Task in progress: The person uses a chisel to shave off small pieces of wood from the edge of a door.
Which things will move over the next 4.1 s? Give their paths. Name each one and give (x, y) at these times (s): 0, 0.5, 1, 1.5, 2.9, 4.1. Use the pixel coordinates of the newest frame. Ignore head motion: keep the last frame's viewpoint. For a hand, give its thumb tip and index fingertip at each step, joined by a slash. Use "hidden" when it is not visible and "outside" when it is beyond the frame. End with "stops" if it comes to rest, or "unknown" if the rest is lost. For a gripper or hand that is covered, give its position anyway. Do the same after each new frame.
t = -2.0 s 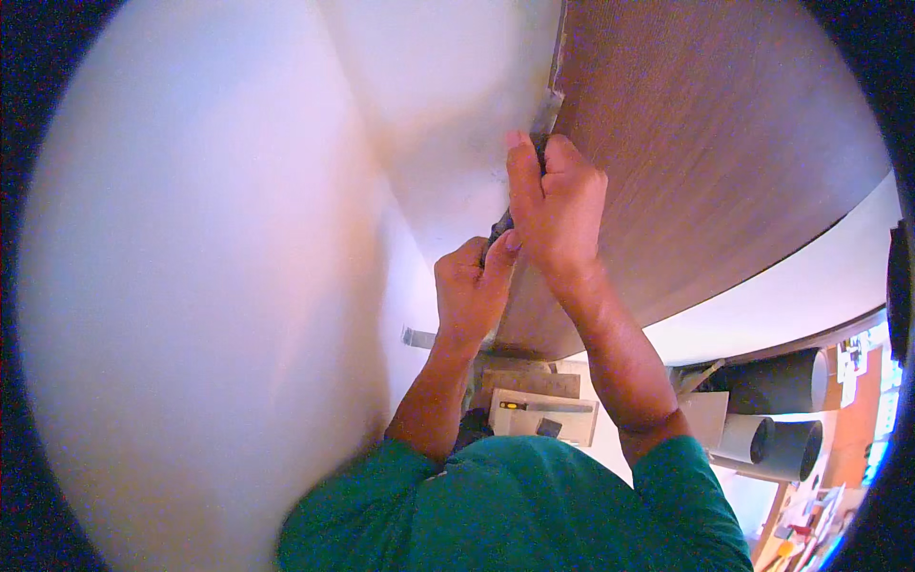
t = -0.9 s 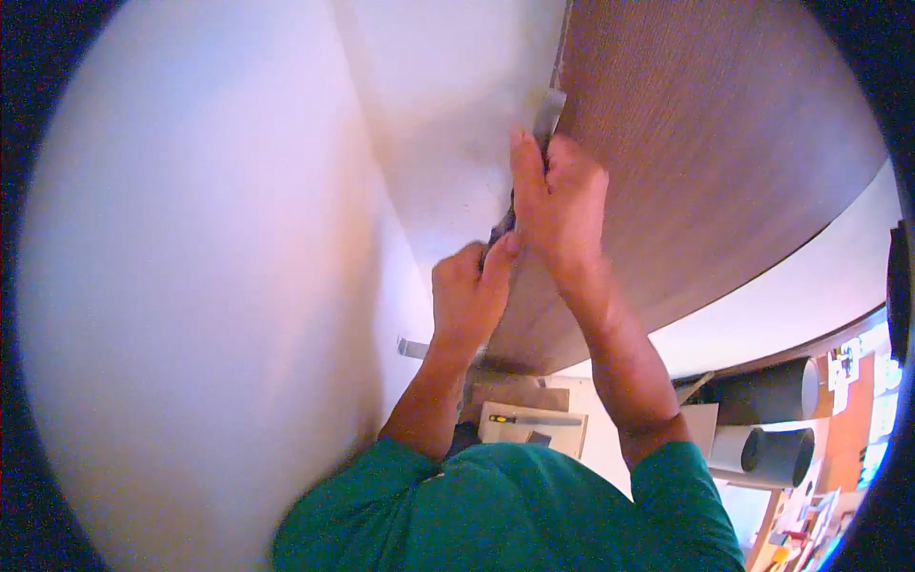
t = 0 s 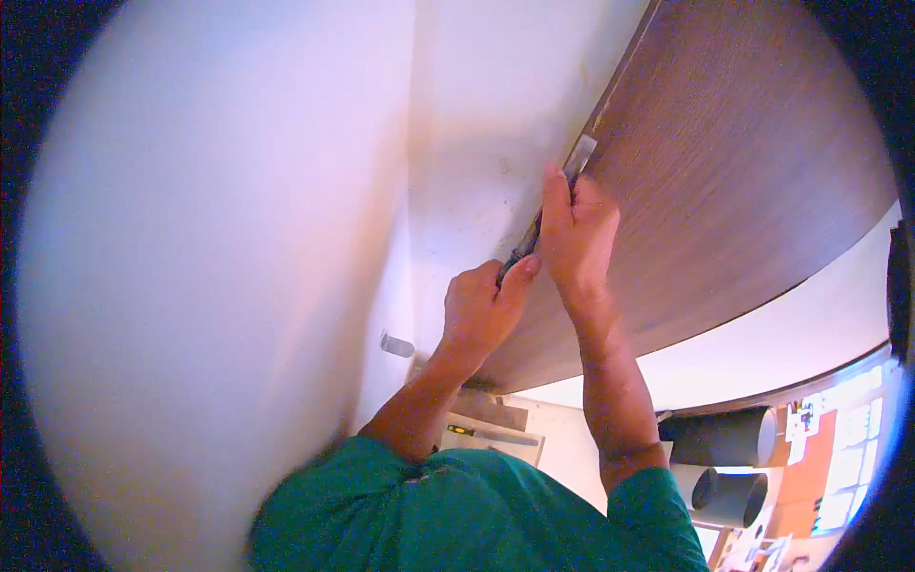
steel chisel with dark blue handle: (538, 229) (549, 203) (473, 236) (473, 239) (504, 263) (589, 330)
left hand: (525, 259)/(502, 290) (542, 240)/(514, 271) (476, 261)/(485, 282) (478, 261)/(488, 285) (517, 254)/(525, 265) (539, 173)/(531, 172)
right hand: (551, 168)/(561, 211) (560, 143)/(571, 186) (584, 239)/(608, 210) (533, 211)/(568, 168) (522, 320)/(512, 312) (594, 361)/(583, 366)

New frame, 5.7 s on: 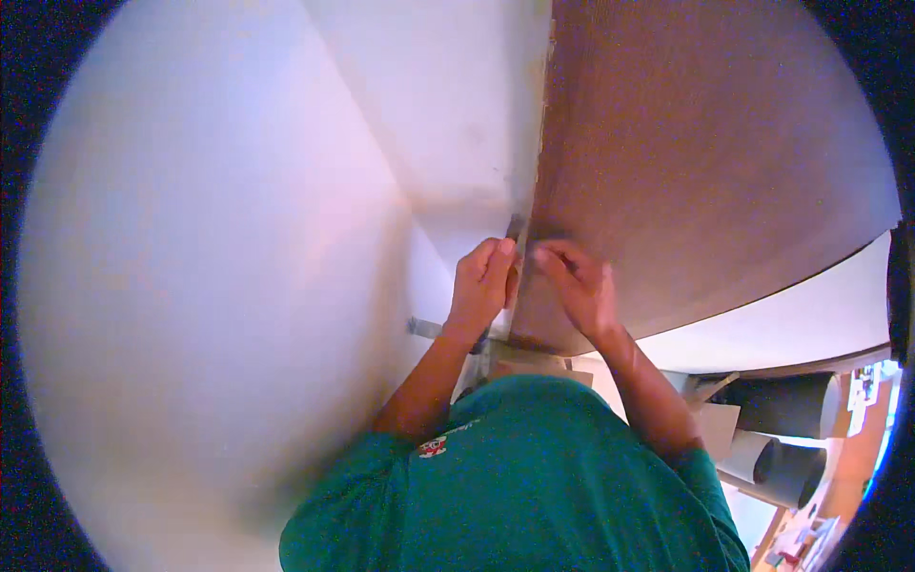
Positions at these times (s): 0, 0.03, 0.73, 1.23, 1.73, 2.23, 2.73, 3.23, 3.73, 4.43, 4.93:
steel chisel with dark blue handle: (497, 280) (503, 276) (420, 259) (420, 260) (427, 263) (437, 265) (448, 268) (441, 249) (443, 264) (439, 232) (438, 255)
left hand: (507, 241)/(516, 265) (514, 237)/(520, 263) (432, 228)/(436, 247) (430, 230)/(436, 250) (436, 232)/(440, 250) (452, 231)/(455, 245) (461, 236)/(463, 246) (452, 221)/(453, 227) (453, 235)/(455, 250) (449, 206)/(452, 218) (446, 230)/(449, 245)
right hand: (537, 262)/(538, 258) (542, 246)/(541, 243) (433, 220)/(432, 228) (430, 223)/(430, 231) (439, 228)/(437, 231) (452, 227)/(452, 230) (461, 232)/(464, 241) (454, 211)/(460, 219) (456, 231)/(462, 242) (445, 197)/(449, 208) (444, 223)/(455, 236)

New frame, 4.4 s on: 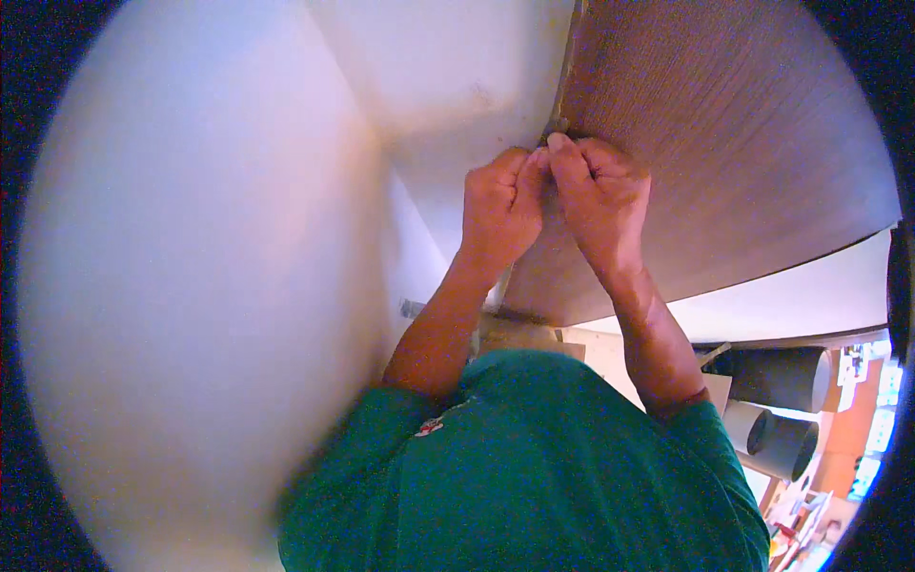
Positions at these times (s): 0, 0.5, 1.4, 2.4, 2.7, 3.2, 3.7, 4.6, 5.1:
steel chisel with dark blue handle: (522, 203) (509, 241) (504, 250) (504, 241) (500, 242) (467, 231) (448, 246) (495, 242) (547, 263)
left hand: (538, 163)/(535, 182) (523, 201)/(519, 224) (517, 208)/(518, 233) (513, 197)/(514, 215) (512, 198)/(513, 219) (449, 181)/(471, 206) (427, 195)/(450, 219) (482, 184)/(508, 200) (534, 216)/(551, 212)
right hand: (550, 146)/(547, 165) (530, 190)/(539, 211) (528, 201)/(530, 219) (522, 184)/(531, 206) (524, 188)/(530, 209) (526, 215)/(554, 159) (507, 225)/(513, 173) (511, 252)/(513, 218) (552, 294)/(541, 302)

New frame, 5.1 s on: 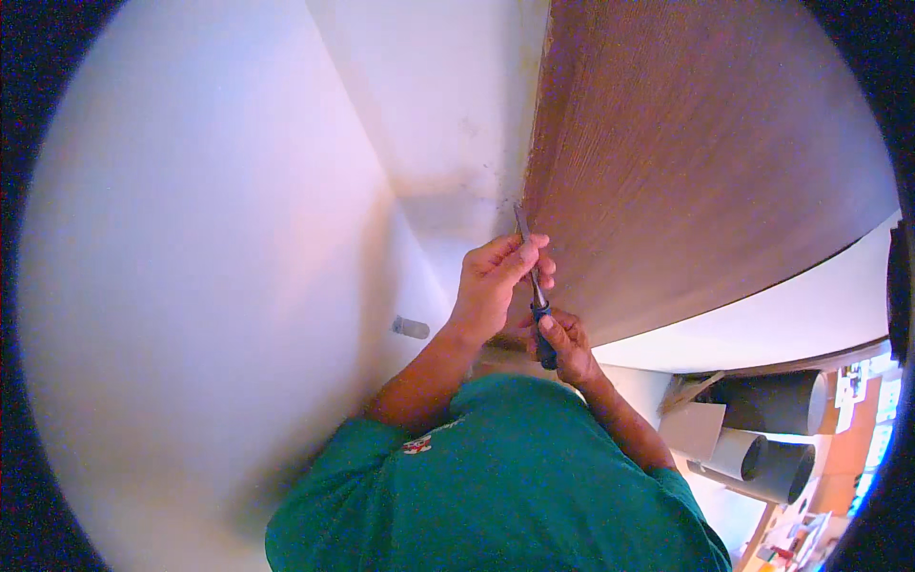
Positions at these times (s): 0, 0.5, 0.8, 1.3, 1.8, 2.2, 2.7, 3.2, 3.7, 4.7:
steel chisel with dark blue handle: (536, 289) (470, 260) (483, 251) (483, 250) (485, 246) (488, 245) (486, 246) (490, 240) (494, 233) (485, 241)
left hand: (523, 244)/(540, 241) (495, 235)/(495, 237) (508, 224)/(505, 229) (502, 220)/(498, 230) (501, 222)/(502, 231) (507, 218)/(503, 226) (500, 220)/(500, 232) (507, 214)/(507, 223) (513, 209)/(505, 224) (503, 208)/(499, 223)
right hand: (540, 319)/(531, 327) (518, 239)/(523, 239) (513, 214)/(523, 225) (508, 208)/(520, 228) (508, 208)/(520, 227) (510, 208)/(525, 227) (507, 209)/(521, 227) (508, 202)/(525, 224) (513, 196)/(530, 220) (501, 201)/(519, 220)

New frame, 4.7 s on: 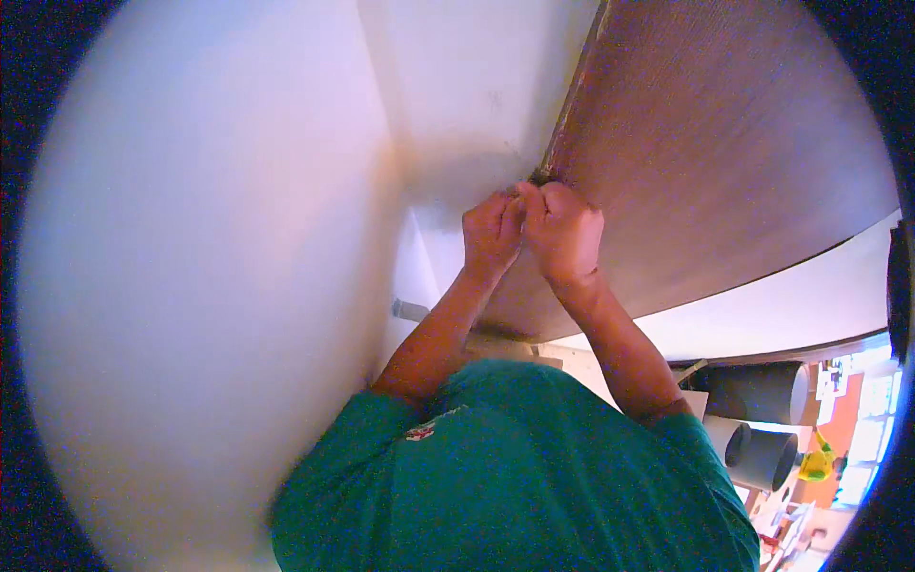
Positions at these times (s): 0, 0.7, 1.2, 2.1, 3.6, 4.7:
steel chisel with dark blue handle: (502, 226) (502, 201) (508, 210) (477, 278) (518, 145) (526, 109)
left hand: (520, 194)/(514, 209) (521, 177)/(514, 183) (524, 181)/(517, 195) (496, 245)/(493, 254) (537, 117)/(530, 133) (548, 79)/(537, 106)
right hand: (522, 187)/(539, 206) (532, 164)/(540, 182) (535, 167)/(549, 188) (505, 236)/(521, 256) (545, 98)/(562, 127) (558, 52)/(574, 81)

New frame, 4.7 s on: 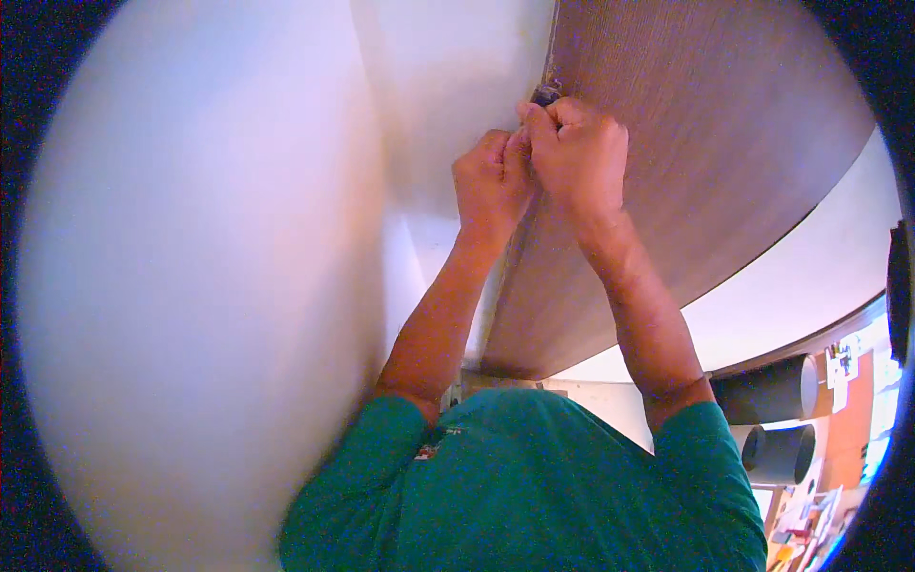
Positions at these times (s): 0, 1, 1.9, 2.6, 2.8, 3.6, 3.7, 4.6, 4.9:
steel chisel with dark blue handle: (505, 160) (500, 140) (496, 170) (494, 150) (499, 128) (523, 176) (521, 179) (506, 185) (517, 194)
left hand: (521, 131)/(514, 156) (521, 111)/(510, 135) (509, 141)/(508, 164) (508, 121)/(501, 143) (519, 96)/(510, 120) (508, 134)/(527, 162) (506, 138)/(525, 166) (493, 146)/(509, 174) (506, 152)/(519, 181)
right hand: (528, 106)/(545, 129) (523, 82)/(546, 113) (518, 111)/(536, 136) (518, 86)/(537, 112) (526, 67)/(547, 98) (563, 115)/(596, 42) (568, 87)/(605, 14) unknown

